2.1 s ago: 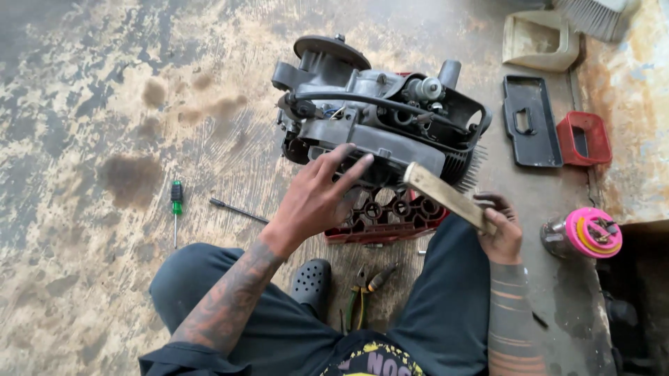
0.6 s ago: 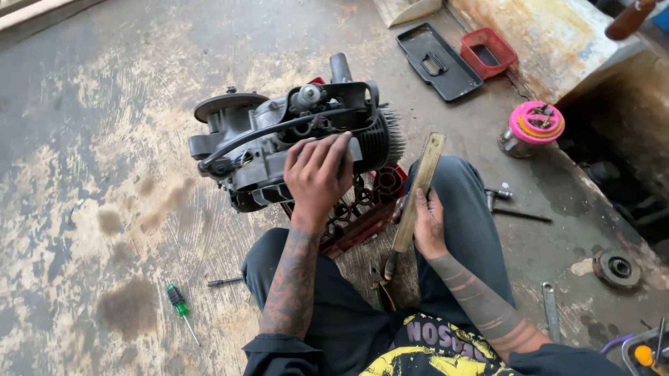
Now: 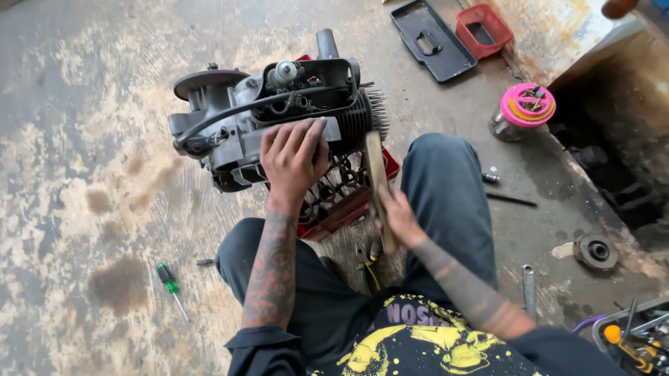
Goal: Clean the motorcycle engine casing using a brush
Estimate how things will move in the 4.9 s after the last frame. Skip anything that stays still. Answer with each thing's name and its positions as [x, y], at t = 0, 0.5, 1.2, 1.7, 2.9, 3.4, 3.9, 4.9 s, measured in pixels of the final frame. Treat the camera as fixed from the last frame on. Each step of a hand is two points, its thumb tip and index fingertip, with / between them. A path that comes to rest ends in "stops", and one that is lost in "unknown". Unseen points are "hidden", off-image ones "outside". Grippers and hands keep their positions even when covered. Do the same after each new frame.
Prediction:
wooden-handled wire brush: [380, 192] [378, 125] [383, 218] [370, 217] [377, 214] [370, 224] [374, 221] [378, 213]
left hand: [317, 132]/[323, 119] [319, 133]/[324, 122] [325, 120]/[330, 113] [327, 120]/[332, 115] stops
right hand: [384, 186]/[375, 188] [377, 120]/[368, 129] [383, 208]/[378, 220] [369, 209]/[365, 224] [375, 205]/[370, 216] [370, 219]/[363, 225] [375, 217]/[378, 217] [379, 211]/[374, 217]

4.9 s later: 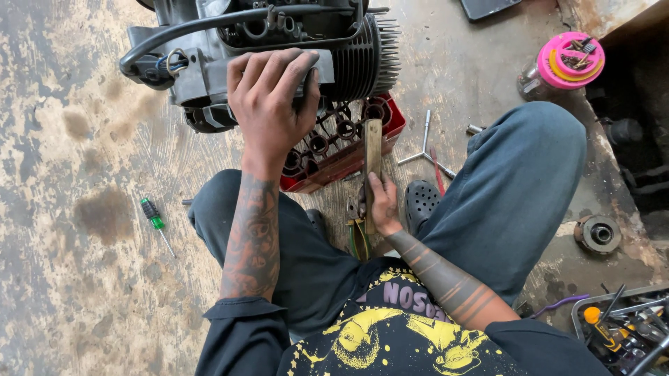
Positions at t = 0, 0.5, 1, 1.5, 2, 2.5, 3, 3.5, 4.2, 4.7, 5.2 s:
wooden-handled wire brush: [372, 178] [379, 168] [385, 151] [382, 139] [386, 105] [372, 139] [388, 127] [368, 164] [346, 157] [322, 136] [323, 163]
left hand: [311, 65]/[316, 51] [313, 72]/[317, 61] [311, 75]/[319, 64] [310, 76]/[317, 66] [309, 78]/[315, 66] [309, 77]/[316, 67] [307, 77]/[313, 66] [295, 87]/[304, 73] [251, 169]/[211, 145] [276, 145]/[217, 121] [276, 130]/[220, 112]
right hand: [373, 176]/[367, 182] [381, 165]/[369, 180] [386, 145]/[375, 160] [384, 134]/[373, 146] [386, 101]/[371, 115] [372, 134]/[363, 149] [375, 117]/[376, 127] [368, 154]/[356, 168] [349, 161]/[342, 174] [323, 153]/[321, 152] [323, 169]/[320, 179]

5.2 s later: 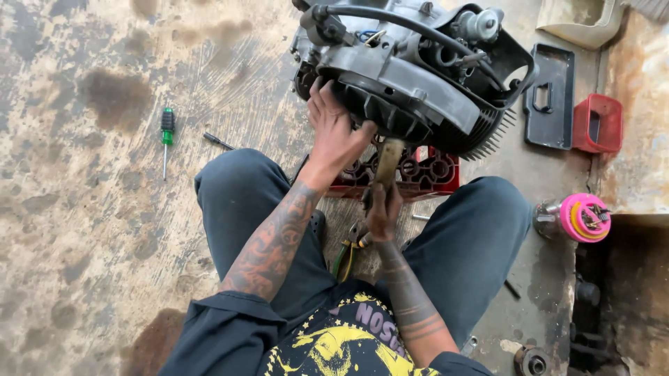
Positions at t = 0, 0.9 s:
wooden-handled wire brush: [383, 178] [382, 162]
left hand: [374, 127]/[339, 80] [361, 128]/[348, 98]
right hand: [380, 182]/[369, 188] [379, 171]/[373, 171]

